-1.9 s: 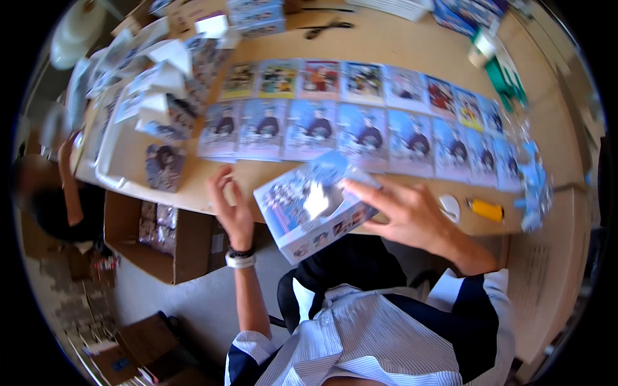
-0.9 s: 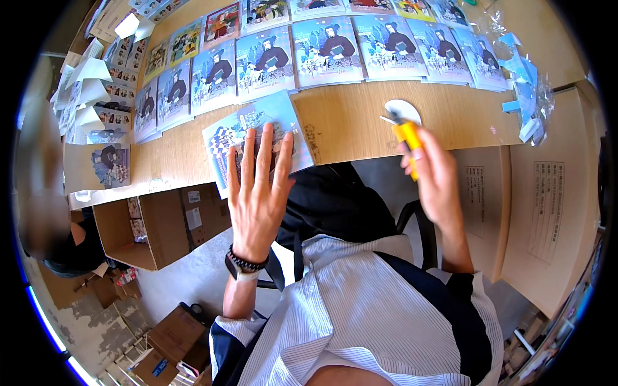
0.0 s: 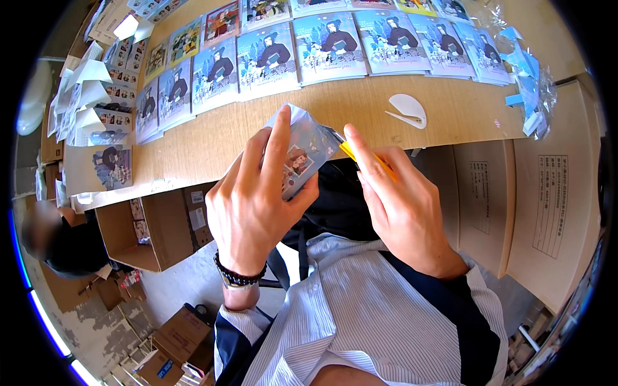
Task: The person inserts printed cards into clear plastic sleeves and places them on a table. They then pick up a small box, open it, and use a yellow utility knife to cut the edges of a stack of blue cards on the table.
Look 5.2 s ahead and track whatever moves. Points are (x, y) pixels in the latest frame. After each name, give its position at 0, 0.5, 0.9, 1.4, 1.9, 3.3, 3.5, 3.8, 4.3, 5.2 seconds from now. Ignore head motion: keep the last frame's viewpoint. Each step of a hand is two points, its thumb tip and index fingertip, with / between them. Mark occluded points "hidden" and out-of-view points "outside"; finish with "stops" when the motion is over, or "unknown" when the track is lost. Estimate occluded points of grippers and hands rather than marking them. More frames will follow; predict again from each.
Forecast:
small blue illustrated card box: (293, 154) (295, 153) (299, 152) (296, 150) (279, 152) (293, 150) (293, 153) (308, 140) (335, 177) (350, 174)
yellow utility knife: (365, 159) (369, 157) (367, 156) (377, 168) (450, 102) (465, 111) stops
clear plastic shrink wrap: hidden hidden hidden hidden hidden (215, 121) (231, 121) (231, 131) hidden hidden
left hand: (298, 171)/(287, 108) (301, 173)/(290, 110) (301, 175)/(291, 114) (301, 170)/(283, 115) (302, 202)/(230, 155) (191, 113)/(200, 115) (200, 111)/(218, 105) (192, 114)/(199, 113) (308, 181)/(295, 151) (277, 189)/(282, 210)
right hand: (364, 180)/(347, 129) (365, 177)/(339, 125) (366, 175)/(333, 123) (401, 188)/(375, 137) (464, 115)/(456, 88) (316, 212)/(309, 132) (313, 220)/(318, 118) (324, 193)/(337, 121) (380, 205)/(351, 141) (390, 207)/(373, 134)

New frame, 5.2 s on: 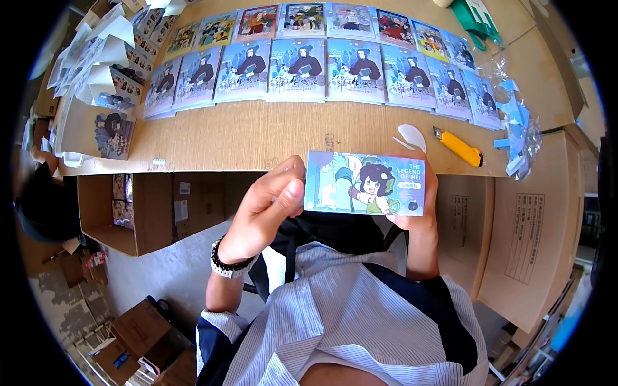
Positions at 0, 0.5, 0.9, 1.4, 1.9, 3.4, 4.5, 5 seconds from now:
small blue illustrated card box: (365, 183) (369, 186) (361, 197) (349, 170) (396, 191) (381, 150) (294, 106) (318, 107)
clear plastic shrink wrap: hidden (297, 194) (311, 180) (298, 181) (280, 190) (337, 222) (501, 60) (510, 87)
left hand: (301, 185)/(297, 207) (304, 187)/(293, 201) (293, 172)/(284, 203) (249, 175)/(275, 202) (259, 152)/(233, 156) (347, 172)/(332, 121) (282, 152)/(255, 111) (314, 162)/(269, 113)
right hand: (392, 218)/(387, 154) (398, 215)/(385, 159) (423, 193)/(380, 134) (378, 208)/(352, 134) (458, 177)/(417, 135) (443, 164)/(417, 118) (529, 76)/(526, 47) (492, 88)/(484, 70)

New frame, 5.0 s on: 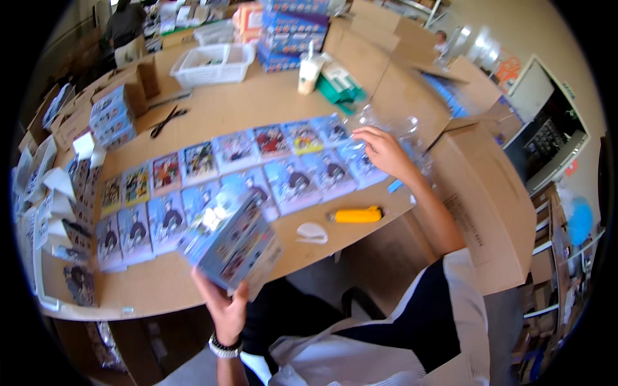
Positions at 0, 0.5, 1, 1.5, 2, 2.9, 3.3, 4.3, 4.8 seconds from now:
small blue illustrated card box: (230, 241) (280, 251) (311, 267) (336, 263) (343, 259) (245, 308) (223, 320) (219, 313) (225, 297)
left hand: (243, 284)/(198, 256) (279, 285)/(253, 249) (303, 286)/(290, 246) (317, 271)/(303, 229) (324, 269)/(326, 239) (239, 301)/(219, 271) (211, 313)/(196, 286) (205, 308)/(185, 282) (208, 295)/(188, 262)
right hand: (366, 148)/(353, 138) (293, 268)/(289, 216) (321, 278)/(313, 236) (313, 289)/(344, 228) (334, 286)/(352, 224) (244, 307)/(227, 253) (224, 318)/(202, 269) (215, 303)/(205, 273) (217, 294)/(208, 256)

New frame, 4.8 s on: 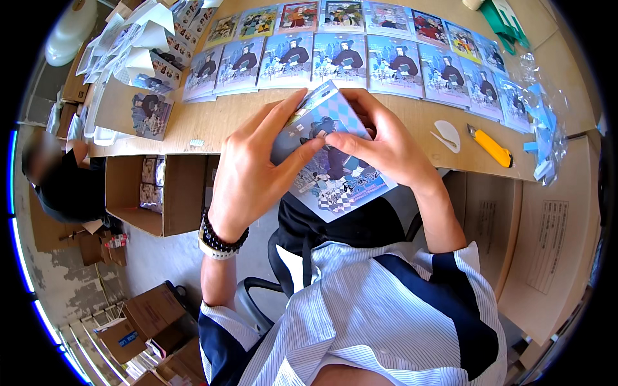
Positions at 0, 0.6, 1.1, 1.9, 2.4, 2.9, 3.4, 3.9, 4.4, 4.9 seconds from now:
small blue illustrated card box: (330, 152) (333, 154) (326, 152) (344, 119) (351, 118) (358, 117) (360, 117) (360, 119) (341, 118) (345, 141)
left hand: (310, 143)/(304, 93) (334, 157)/(309, 104) (321, 136)/(307, 109) (324, 115)/(319, 89) (325, 108)/(325, 83) (320, 103)/(321, 82) (323, 106)/(323, 83) (323, 107)/(332, 79) (331, 126)/(314, 85) (297, 113)/(305, 95)
right hand: (325, 143)/(330, 100) (320, 173)/(327, 106) (320, 182)/(330, 117) (339, 128)/(334, 97) (346, 117)/(332, 89) (340, 120)/(327, 91) (345, 125)/(331, 90) (342, 119)/(338, 88) (370, 145)/(337, 82) (368, 148)/(356, 91)

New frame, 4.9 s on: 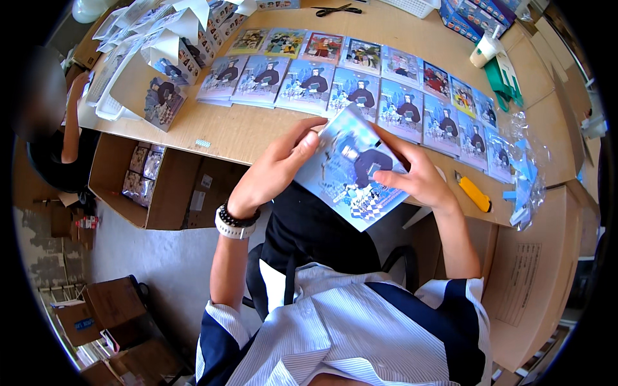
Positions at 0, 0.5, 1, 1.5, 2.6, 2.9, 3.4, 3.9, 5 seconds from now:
small blue illustrated card box: (351, 169) (339, 166) (332, 144) (341, 155) (337, 165) (341, 144) (359, 147) (375, 121) (357, 125)
stack of blue card packs: hidden hidden hidden hidden (353, 144) (359, 139) (368, 131) (369, 140) (345, 130)
left hand: (317, 136)/(322, 122) (300, 127)/(284, 162) (330, 177)/(302, 120) (324, 194)/(326, 129) (316, 192)/(320, 133) (310, 168)/(301, 123) (320, 175)/(318, 127) (328, 169)/(328, 114) (321, 96)/(324, 98)
right hand: (372, 178)/(367, 127) (356, 192)/(354, 145) (367, 171)/(365, 132) (351, 159)/(351, 120) (364, 110)/(344, 122) (359, 157)/(360, 86) (412, 128)/(402, 94) (419, 74)/(409, 77) (351, 137)/(362, 118)

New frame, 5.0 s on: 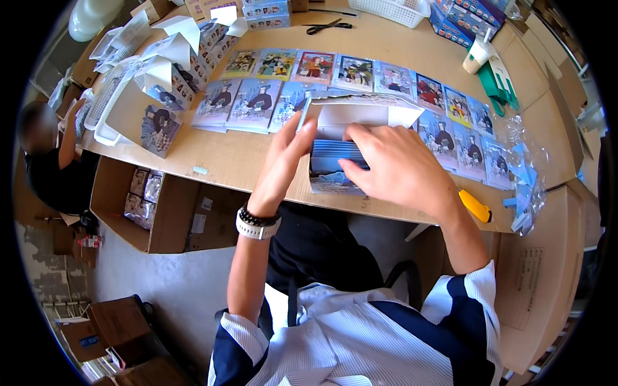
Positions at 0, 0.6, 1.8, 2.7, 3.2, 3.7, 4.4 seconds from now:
small blue illustrated card box: (348, 150) (325, 168) (152, 126) stops
yellow utility knife: (475, 206) (475, 206) (475, 206) (468, 200) (460, 212) (385, 242) (391, 240)
stack of blue card packs: (336, 154) (347, 136) (344, 183) (353, 187) (341, 189) stops
left hand: (310, 122)/(314, 122) (318, 197)/(301, 142) (171, 149)/(142, 157) (345, 220)/(373, 167) (343, 227)/(357, 164) (354, 196)/(372, 171) (349, 195)/(371, 174)
right hand: (343, 162)/(353, 141) (354, 146)/(370, 124) (368, 203)/(358, 201) (463, 208)/(468, 191) (452, 219)/(462, 199) (376, 254)/(382, 227) (384, 251)/(388, 224)

